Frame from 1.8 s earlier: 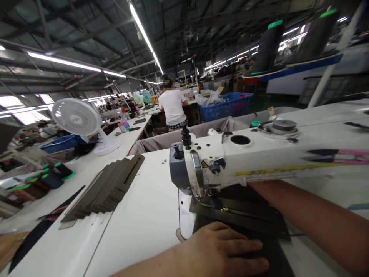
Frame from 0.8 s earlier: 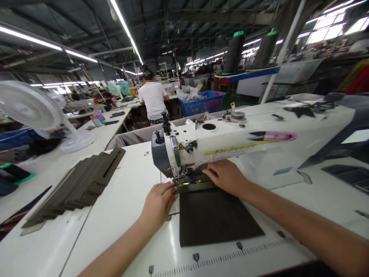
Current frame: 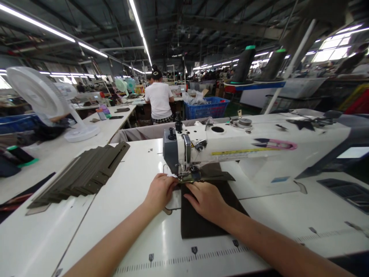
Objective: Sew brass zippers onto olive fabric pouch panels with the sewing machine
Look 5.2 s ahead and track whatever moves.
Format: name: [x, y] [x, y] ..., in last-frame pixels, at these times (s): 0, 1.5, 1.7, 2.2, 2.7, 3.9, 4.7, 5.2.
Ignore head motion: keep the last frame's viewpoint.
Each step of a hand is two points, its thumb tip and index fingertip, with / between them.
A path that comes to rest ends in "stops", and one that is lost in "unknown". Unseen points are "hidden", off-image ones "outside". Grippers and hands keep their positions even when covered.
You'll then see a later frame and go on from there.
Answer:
olive pouch panel with brass zipper: [212, 202] [208, 202] [209, 203] [208, 203] [205, 201] [204, 222] [207, 213] [208, 217]
left hand: [174, 183]/[178, 184] [181, 186]/[182, 187] [181, 185]/[182, 188] [182, 183]/[180, 187] [180, 183]/[179, 188] [184, 190]/[185, 194] [177, 213]/[188, 208] [179, 201]/[184, 200]
right hand: [187, 194]/[189, 193] [188, 183]/[185, 185] [189, 183]/[185, 185] [188, 182]/[185, 187] [188, 182]/[185, 185] [147, 267]/[157, 237] unknown

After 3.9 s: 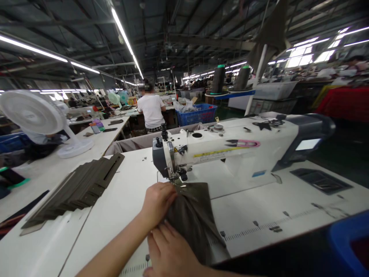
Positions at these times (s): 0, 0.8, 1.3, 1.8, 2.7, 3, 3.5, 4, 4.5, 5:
olive pouch panel with brass zipper: [193, 218] [197, 210] [198, 215] [194, 217] [195, 216] [191, 209] [196, 206] [197, 200] [193, 193] [187, 201]
left hand: [174, 191]/[176, 195] [170, 213]/[180, 208] [172, 203]/[177, 202] [170, 197]/[176, 193] [174, 196]/[178, 192] [172, 206]/[178, 201] [173, 208]/[179, 202] [173, 206]/[179, 201] [172, 196]/[178, 192] [171, 199]/[177, 193]

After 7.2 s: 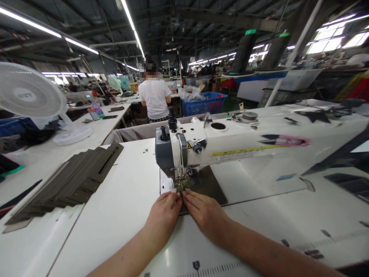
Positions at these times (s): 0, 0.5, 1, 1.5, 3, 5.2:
olive pouch panel with brass zipper: [200, 186] [202, 179] [202, 179] [203, 179] [213, 198] [209, 202]
left hand: [179, 204]/[184, 201] [176, 194]/[180, 192] [176, 193]/[179, 194] [177, 190]/[178, 191] [189, 210]/[195, 200] [192, 244]/[211, 233]
right hand: [190, 205]/[182, 199] [184, 196]/[180, 189] [186, 190]/[180, 188] [186, 188]/[180, 188] unknown

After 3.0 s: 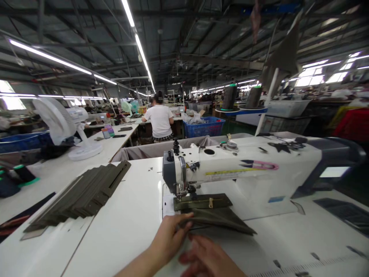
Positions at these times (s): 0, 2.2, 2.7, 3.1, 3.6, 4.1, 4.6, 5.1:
left hand: [190, 223]/[195, 215] [192, 254]/[208, 244] [215, 259]/[220, 232] [194, 227]/[199, 225] [179, 210]/[183, 210] [180, 206]/[181, 210] stops

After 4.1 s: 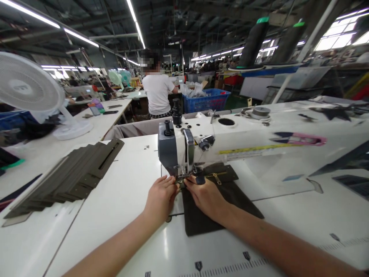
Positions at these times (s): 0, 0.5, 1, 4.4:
right hand: [189, 186]/[184, 188] [189, 184]/[183, 185] [189, 186]/[182, 185] [266, 259]/[276, 272]

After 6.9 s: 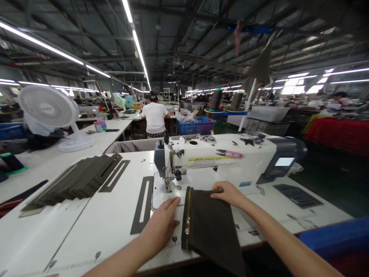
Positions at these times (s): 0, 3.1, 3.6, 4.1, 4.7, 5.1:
olive pouch panel with brass zipper: [210, 225] hidden [190, 203] [192, 212] stops
olive slotted zipper facing strip: [143, 204] [143, 204] hidden hidden [171, 209] [173, 205]
left hand: [179, 218]/[184, 200] [143, 254]/[143, 227] unknown

